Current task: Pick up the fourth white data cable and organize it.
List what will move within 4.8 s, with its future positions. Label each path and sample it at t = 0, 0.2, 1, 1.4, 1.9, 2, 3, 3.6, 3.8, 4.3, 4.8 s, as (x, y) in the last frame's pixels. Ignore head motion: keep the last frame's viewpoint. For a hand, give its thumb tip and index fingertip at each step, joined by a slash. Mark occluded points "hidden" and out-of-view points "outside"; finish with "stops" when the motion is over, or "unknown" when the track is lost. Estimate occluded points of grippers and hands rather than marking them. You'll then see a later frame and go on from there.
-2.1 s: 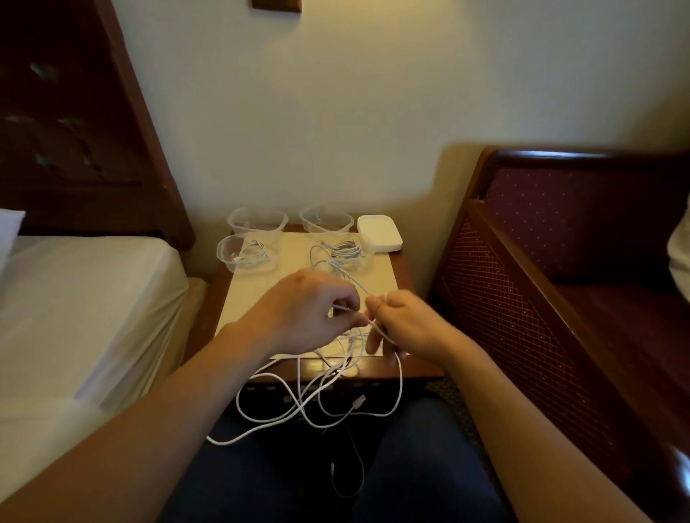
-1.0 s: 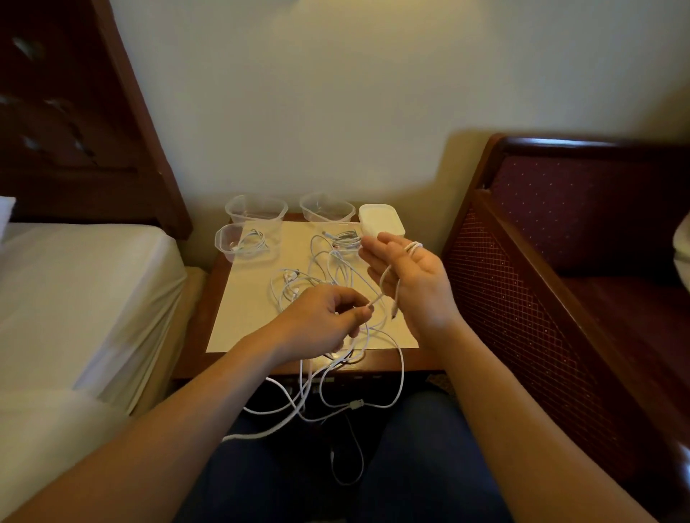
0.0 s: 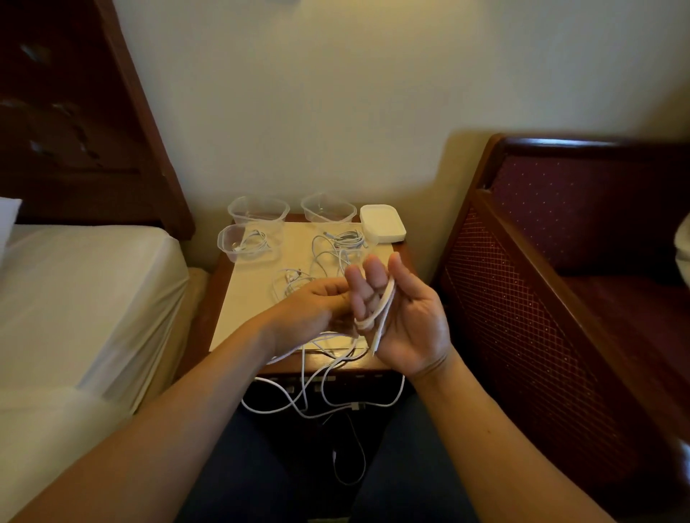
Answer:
white data cable: (379, 307) (391, 293) (369, 311) (382, 298) (361, 343) (374, 344) (372, 350) (390, 301) (397, 304) (377, 353) (351, 348)
left hand: (364, 300)/(378, 304) (373, 341)/(371, 359) (351, 291)/(363, 299) (368, 322)/(371, 342) (362, 336)/(347, 335) (362, 327)/(348, 324) (350, 321)/(340, 320) (367, 337)/(380, 338) (375, 351)/(392, 344) (351, 314)/(352, 315) (349, 302)/(364, 317)
right hand: (377, 257)/(346, 266) (413, 242)/(373, 233) (367, 288)/(356, 320) (400, 252)/(370, 261) (353, 323)/(362, 352) (362, 302)/(355, 362) (364, 319)/(357, 362) (407, 256)/(376, 257) (406, 264)/(383, 265) (371, 318)/(362, 369) (362, 310)/(362, 335)

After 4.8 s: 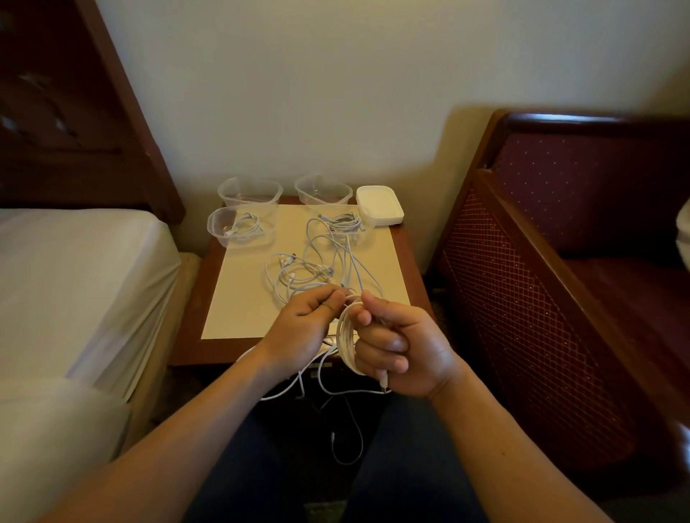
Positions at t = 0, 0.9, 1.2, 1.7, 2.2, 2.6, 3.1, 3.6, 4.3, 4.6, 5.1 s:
white data cable: (347, 336) (344, 341) (336, 330) (343, 320) (340, 320) (336, 321) (340, 326) (342, 334) stops
left hand: (346, 288)/(361, 304) (327, 292)/(330, 313) (328, 285)/(329, 302) (312, 301)/(333, 297) (327, 295)/(327, 312) (324, 297)/(324, 310) (331, 300)/(323, 322) (336, 307)/(341, 321) (318, 320)/(329, 314) (320, 324)/(328, 317) (322, 333)/(338, 327)
right hand: (359, 298)/(359, 324) (343, 300)/(329, 315) (341, 304)/(331, 319) (355, 296)/(345, 309) (345, 302)/(333, 306) (348, 300)/(329, 295) (348, 308)/(335, 309) (361, 312)/(342, 314) (360, 314)/(345, 299) (356, 316)/(340, 303) (361, 319)/(345, 303)

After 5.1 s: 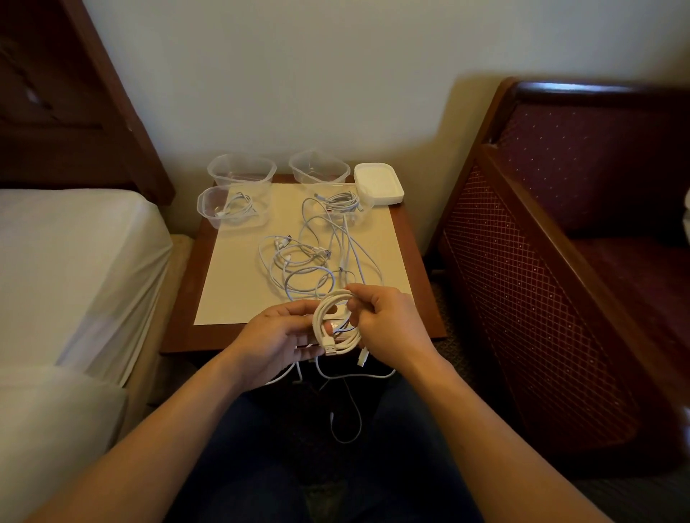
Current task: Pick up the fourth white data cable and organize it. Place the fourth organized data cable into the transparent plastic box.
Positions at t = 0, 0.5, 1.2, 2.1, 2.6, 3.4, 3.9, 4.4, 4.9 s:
white data cable: (335, 322) (339, 322) (347, 328) (351, 320) (345, 316) (315, 292) (306, 270) (283, 234) (286, 219)
left hand: (320, 318)/(336, 312) (335, 325)/(344, 317) (338, 311)/(354, 303) (338, 299)/(351, 286) (328, 291)/(341, 278) (296, 271)/(301, 259) (283, 257)/(294, 267) (256, 219)/(272, 229) (246, 252)/(233, 232)
right hand: (361, 303)/(343, 287) (360, 307)/(343, 294) (353, 311)/(340, 309) (348, 320)/(358, 307) (344, 314)/(348, 317) (321, 294)/(320, 311) (328, 263)/(319, 277) (299, 223)/(295, 226) (299, 208)/(295, 214)

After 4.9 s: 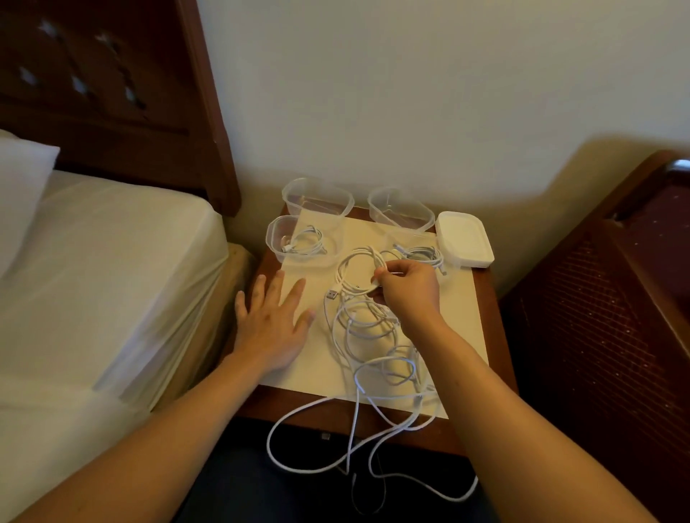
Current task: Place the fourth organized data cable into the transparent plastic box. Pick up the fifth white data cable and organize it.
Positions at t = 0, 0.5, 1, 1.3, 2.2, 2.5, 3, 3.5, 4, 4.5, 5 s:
white data cable: (359, 271) (325, 231) (312, 234) stops
white data cable: (364, 340) (364, 340) (364, 340) (364, 340) (364, 340) (364, 340) (364, 340) (364, 340) (364, 340) (346, 369) (336, 298)
left hand: (311, 305)/(300, 276) (315, 325)/(307, 290) (314, 322)/(305, 288) (314, 323)/(305, 289) (313, 321)/(304, 290) (309, 319)/(301, 289) (308, 326)/(300, 303) (300, 342)/(306, 334) (363, 455)/(383, 373) (350, 405)/(344, 350) (331, 326)/(353, 318)
right hand: (381, 269)/(376, 275) (341, 227)/(335, 231) (327, 226)/(326, 234) (326, 224)/(330, 229) (319, 223)/(327, 219) (308, 226)/(318, 219) (410, 290)/(413, 277) (467, 334)/(465, 323) (469, 443)/(463, 443) (440, 424)/(430, 406) (428, 394)/(418, 347)

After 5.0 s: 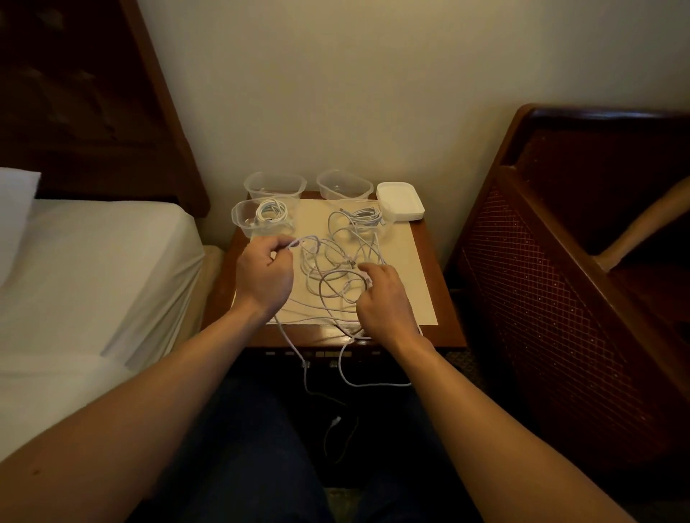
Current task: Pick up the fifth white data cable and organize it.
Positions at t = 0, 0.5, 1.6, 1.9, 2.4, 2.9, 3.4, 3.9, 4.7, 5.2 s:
white data cable: (294, 245) (278, 229) (263, 227) (298, 253) (316, 273) (284, 219) (257, 216) (341, 266) (384, 347) (392, 342)
left hand: (285, 245)/(300, 237) (271, 206)/(288, 203) (257, 204)/(281, 210) (301, 235)/(294, 246) (314, 273)/(335, 237) (282, 197)/(292, 211) (249, 191)/(257, 208) (333, 263)/(336, 269) (379, 360)/(385, 368) (388, 392)/(393, 393)
right hand: (369, 292)/(359, 263) (315, 282)/(322, 269) (325, 278)/(341, 251) (326, 294)/(326, 294) (333, 313)/(328, 302) (336, 313)/(330, 302) (345, 301)/(342, 298) (372, 277)/(340, 305) (369, 337)/(348, 327) (410, 300)/(391, 302)

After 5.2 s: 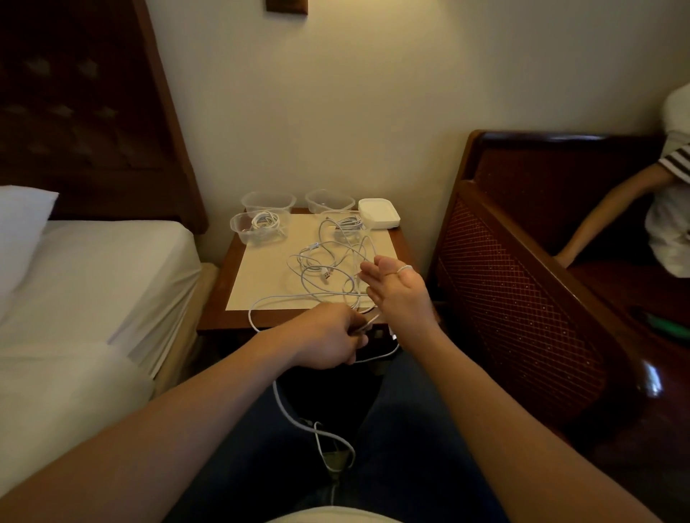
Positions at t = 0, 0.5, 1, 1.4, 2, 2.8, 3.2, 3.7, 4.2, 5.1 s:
white data cable: (373, 315) (361, 311) (337, 322) (367, 299) (384, 307) (357, 306) (373, 300) (342, 321) (379, 288) (381, 292)
left hand: (367, 334)/(372, 339) (350, 287)/(356, 289) (344, 279)/(351, 287) (355, 305)/(363, 315) (367, 329)/(373, 337) (348, 316)/(356, 329) (341, 323)/(341, 323) (347, 285)/(356, 295) (362, 331)/(364, 338) (369, 317)/(371, 337)
right hand: (381, 256)/(366, 260) (352, 282)/(346, 337) (350, 272)/(340, 303) (388, 244)/(350, 253) (388, 262)/(370, 269) (365, 260)/(332, 264) (361, 291)/(359, 308) (360, 270)/(349, 292) (365, 280)/(354, 291) (390, 249)/(359, 258)

